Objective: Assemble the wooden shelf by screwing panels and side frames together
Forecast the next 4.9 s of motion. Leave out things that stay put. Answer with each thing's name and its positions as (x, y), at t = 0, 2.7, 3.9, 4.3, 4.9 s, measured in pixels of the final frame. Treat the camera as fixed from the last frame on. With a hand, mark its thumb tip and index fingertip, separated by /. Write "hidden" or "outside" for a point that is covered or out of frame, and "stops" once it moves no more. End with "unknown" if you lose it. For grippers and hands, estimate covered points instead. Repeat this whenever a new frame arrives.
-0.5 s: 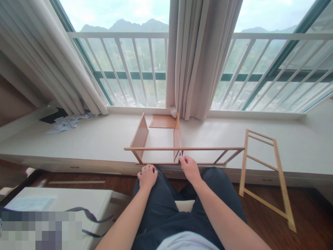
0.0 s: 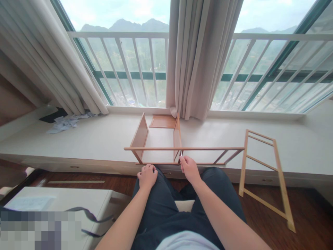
right hand: (181, 156)/(181, 165) (213, 179)/(216, 181) outside outside outside

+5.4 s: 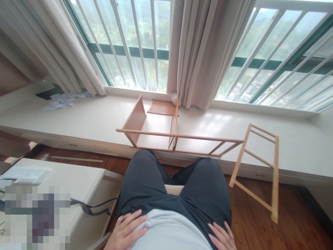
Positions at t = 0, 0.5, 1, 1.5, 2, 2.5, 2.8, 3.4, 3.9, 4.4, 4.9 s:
right hand: outside/(209, 238) outside/(209, 238) outside/(208, 238) outside/(208, 238) outside/(209, 238) (216, 238)/(209, 232) (195, 186)/(192, 191) (176, 150)/(176, 157) (172, 148)/(173, 155) (174, 144)/(173, 152) (175, 144)/(174, 152)

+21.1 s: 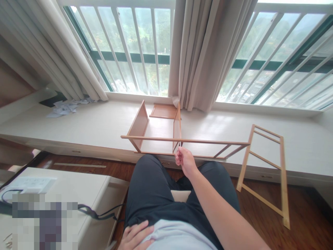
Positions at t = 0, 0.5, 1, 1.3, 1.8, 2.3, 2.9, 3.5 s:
small metal hex key: (180, 144) (180, 145) (194, 155) (196, 153) (192, 153) (192, 153) (190, 151) (184, 151)
right hand: (179, 147)/(179, 154) (177, 148)/(178, 156) (191, 159)/(191, 166) (194, 156)/(190, 160) (190, 157)/(188, 154) (189, 158)/(188, 153) (188, 154)/(185, 153) (182, 151)/(182, 156)

